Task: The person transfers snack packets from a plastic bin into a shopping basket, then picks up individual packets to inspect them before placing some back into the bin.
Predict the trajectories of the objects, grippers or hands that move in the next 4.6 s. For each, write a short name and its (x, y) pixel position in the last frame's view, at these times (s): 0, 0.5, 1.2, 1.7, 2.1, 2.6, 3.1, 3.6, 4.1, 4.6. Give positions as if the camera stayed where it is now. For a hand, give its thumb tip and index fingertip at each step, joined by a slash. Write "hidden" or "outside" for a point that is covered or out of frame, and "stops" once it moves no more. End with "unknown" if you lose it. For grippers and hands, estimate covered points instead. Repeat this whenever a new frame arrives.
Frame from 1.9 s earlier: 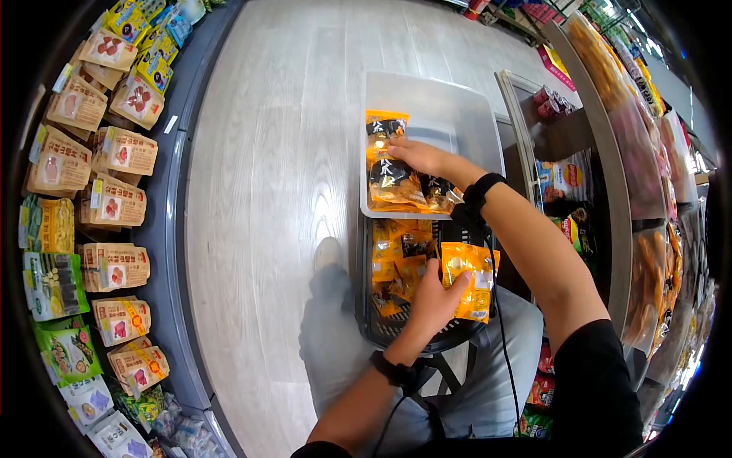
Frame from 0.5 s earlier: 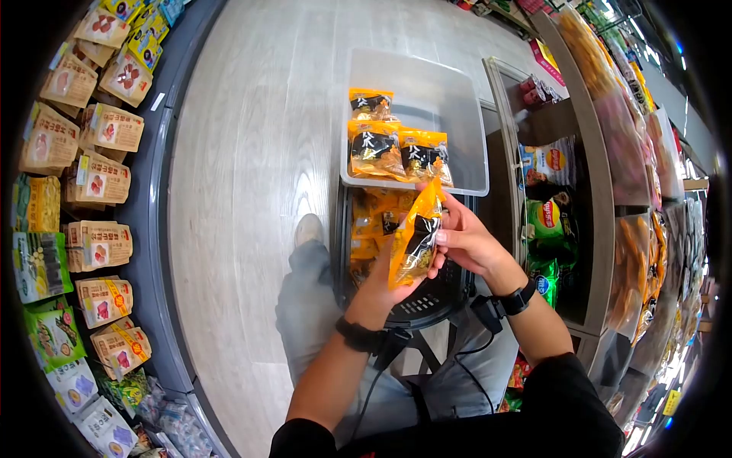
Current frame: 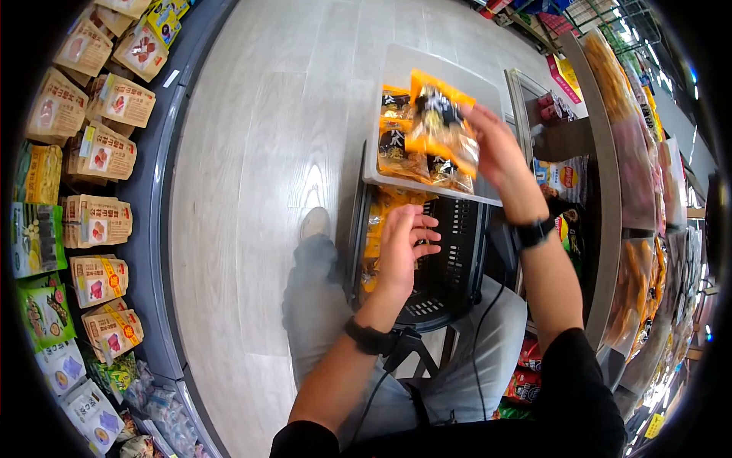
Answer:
orange and black snack packet: (441, 121) (407, 94) (397, 96) stops
left hand: (406, 205)/(423, 207) (424, 212)/(429, 212) (431, 215)/(433, 213) (432, 217)/(434, 214) (434, 218)/(436, 214) (435, 218)/(437, 216) (435, 218)/(438, 216) (413, 218)/(414, 216) (402, 241)/(397, 234) (411, 245)/(403, 238)
right hand: (463, 107)/(459, 101) (419, 97)/(444, 73) (407, 122)/(414, 118) (426, 116)/(429, 118) (410, 141)/(409, 126) (409, 147)/(414, 149) (415, 136)/(418, 131) (504, 200)/(490, 212) (403, 255)/(417, 242) (394, 258)/(417, 245)

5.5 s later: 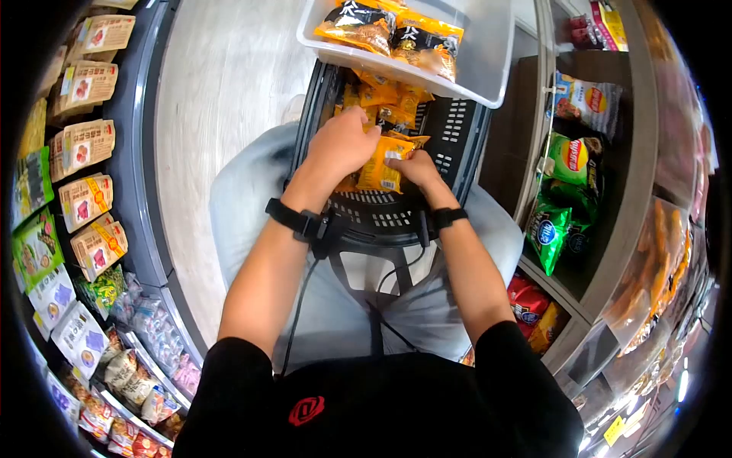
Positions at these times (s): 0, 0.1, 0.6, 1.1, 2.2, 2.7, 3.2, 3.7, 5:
bunch of orange snack packets: (387, 164) (394, 168) (427, 288) (415, 335) (436, 357) (427, 365) (415, 350) (414, 316) (433, 308)
left hand: (376, 127)/(359, 117) (382, 134)/(362, 118) (416, 317)/(415, 265) (407, 356)/(405, 317) (405, 352)/(414, 315) (430, 390)/(431, 327) (420, 380)/(425, 322) (415, 334)/(410, 286) (420, 331)/(420, 276)
right hand: (387, 160)/(395, 158) (395, 167)/(401, 167) (447, 327)/(456, 314) (460, 362)/(493, 372) (491, 391)/(492, 390) (477, 371)/(479, 381) (468, 324)/(468, 327) (424, 361)/(444, 298) (439, 339)/(500, 278)

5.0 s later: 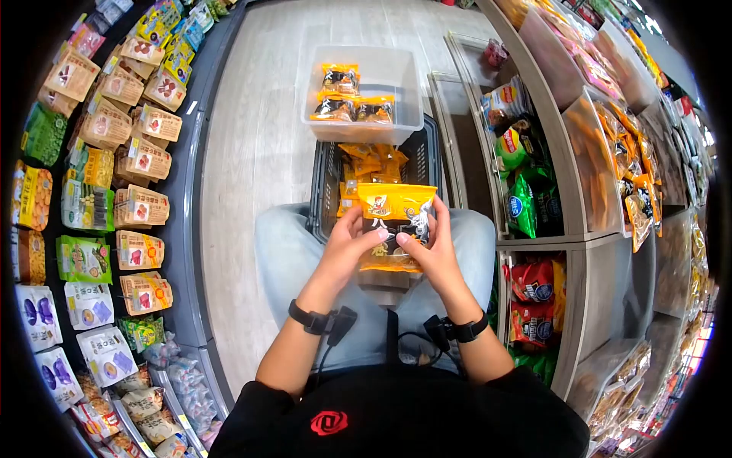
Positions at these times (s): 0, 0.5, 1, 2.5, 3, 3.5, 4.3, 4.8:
bunch of orange snack packets: (395, 226) (402, 135) (381, 66) (373, 84) stops
orange and black snack packet: hidden hidden hidden hidden (377, 203) (370, 211) (374, 220) (381, 205)
left hand: (382, 228)/(377, 203) (377, 135)/(372, 130) (341, 127)/(332, 116) (327, 130)/(325, 113) (316, 132)/(316, 124) (318, 145)/(325, 141) (330, 155)/(328, 155) (356, 198)/(346, 180)
right hand: (398, 233)/(428, 191) (401, 128)/(414, 109) (376, 63)/(389, 54) (362, 162)/(366, 180) (363, 209)/(378, 205) (343, 225)/(365, 206) (370, 216)/(372, 208) (391, 204)/(381, 193)

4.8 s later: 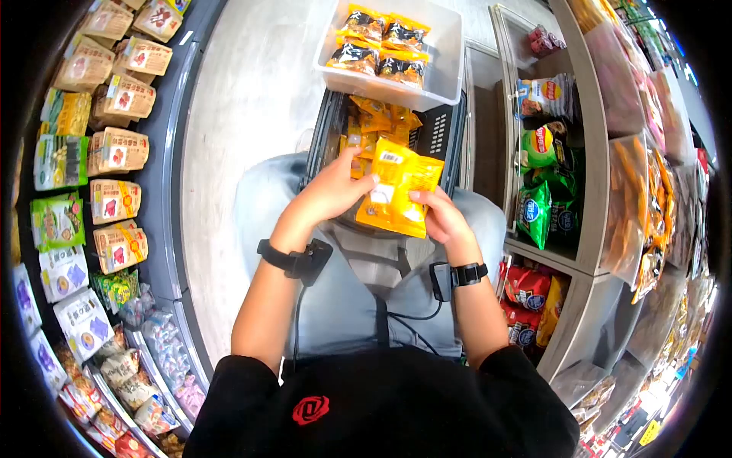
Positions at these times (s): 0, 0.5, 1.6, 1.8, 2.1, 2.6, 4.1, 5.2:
orange and black snack packet: (399, 189) (416, 252) (478, 254) (472, 260) (454, 257) (442, 277) (437, 300) (428, 285)
orange and black snack packet: hidden hidden (363, 239) (380, 250) (404, 273) (407, 266) (405, 290) (410, 266)
left hand: (371, 176)/(360, 149) (396, 264)/(392, 233) (345, 235)/(338, 208) (367, 237)/(358, 214) (407, 246)/(403, 226) (419, 271)/(412, 245) (417, 272)/(424, 255) (426, 281)/(422, 241)
right hand: (412, 192)/(400, 172) (426, 262)/(419, 226) (478, 265)/(483, 233) (486, 267)/(483, 235) (464, 265)/(465, 234) (475, 268)/(479, 232) (455, 287)/(463, 274) (440, 264)/(449, 247)

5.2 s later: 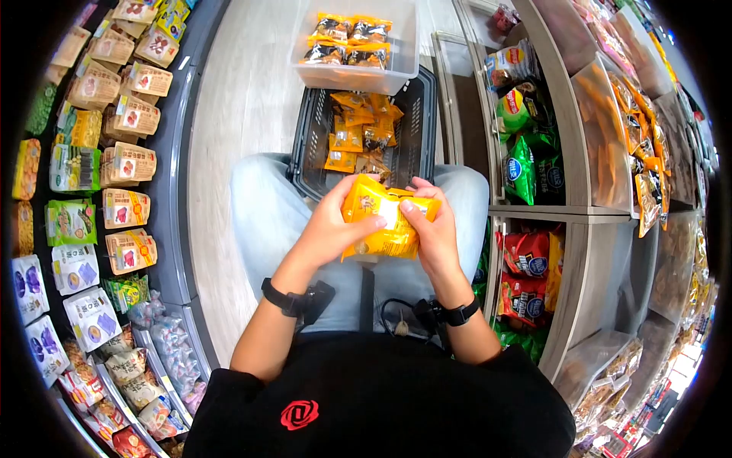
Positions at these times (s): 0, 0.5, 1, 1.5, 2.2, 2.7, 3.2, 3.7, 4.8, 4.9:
orange and black snack packet: (391, 223) (390, 216) (359, 132) (341, 118) (335, 72) (326, 71) (319, 69) (321, 47) stops
orange and black snack packet: (361, 195) (371, 185) (382, 175) (383, 141) (344, 17) (331, 21) stops
left hand: (382, 211)/(377, 178) (376, 205)/(358, 169) (349, 170)/(367, 166) (365, 146)/(358, 124) (326, 83)/(322, 73) (323, 80)/(319, 70) (313, 68)/(308, 55) (293, 60)/(300, 54) (329, 104)/(333, 103) (332, 104)/(335, 104)
right hand: (402, 202)/(412, 189) (394, 224)/(427, 167) (372, 210)/(411, 154) (387, 144)/(410, 119) (344, 5)/(350, 10) (345, 16)/(352, 20) (330, 75)/(333, 61) (328, 48)/(346, 46) (360, 100)/(355, 106) (359, 100)/(355, 105)

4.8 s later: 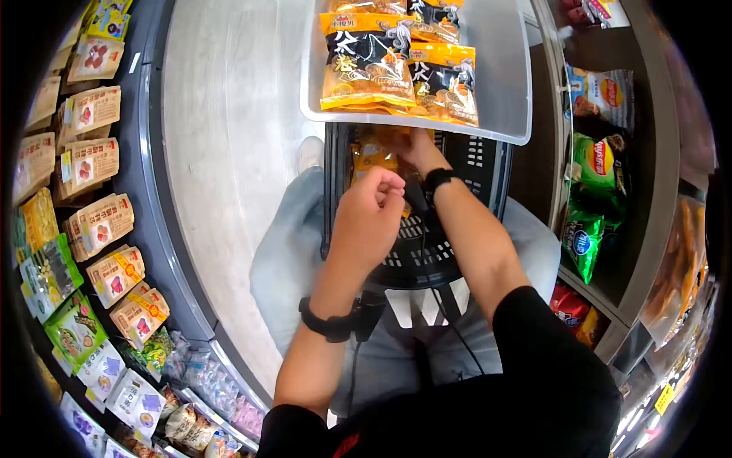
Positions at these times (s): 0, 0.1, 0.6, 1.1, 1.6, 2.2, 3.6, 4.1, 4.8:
orange and black snack packet: hidden hidden (408, 163) (464, 337) (477, 395) (475, 418) (520, 386) (489, 393) (514, 381)
orange and black snack packet: hidden hidden hidden (504, 311) (517, 368) (520, 393) (441, 392) hidden hidden
left hand: (394, 189)/(399, 184) (399, 190)/(402, 186) (396, 193)/(396, 186) (464, 335)/(449, 303) (478, 395)/(476, 369) (486, 422)/(479, 391) (449, 400)/(424, 380) (488, 405)/(477, 379) (491, 401)/(497, 393)
right hand: (401, 109)/(391, 114) (400, 110)/(390, 113) (412, 165)/(407, 156) (473, 350)/(470, 324) (515, 382)/(494, 371) (517, 405)/(498, 397) (552, 374)/(553, 361) (524, 372)/(524, 355) (505, 391)/(546, 342)

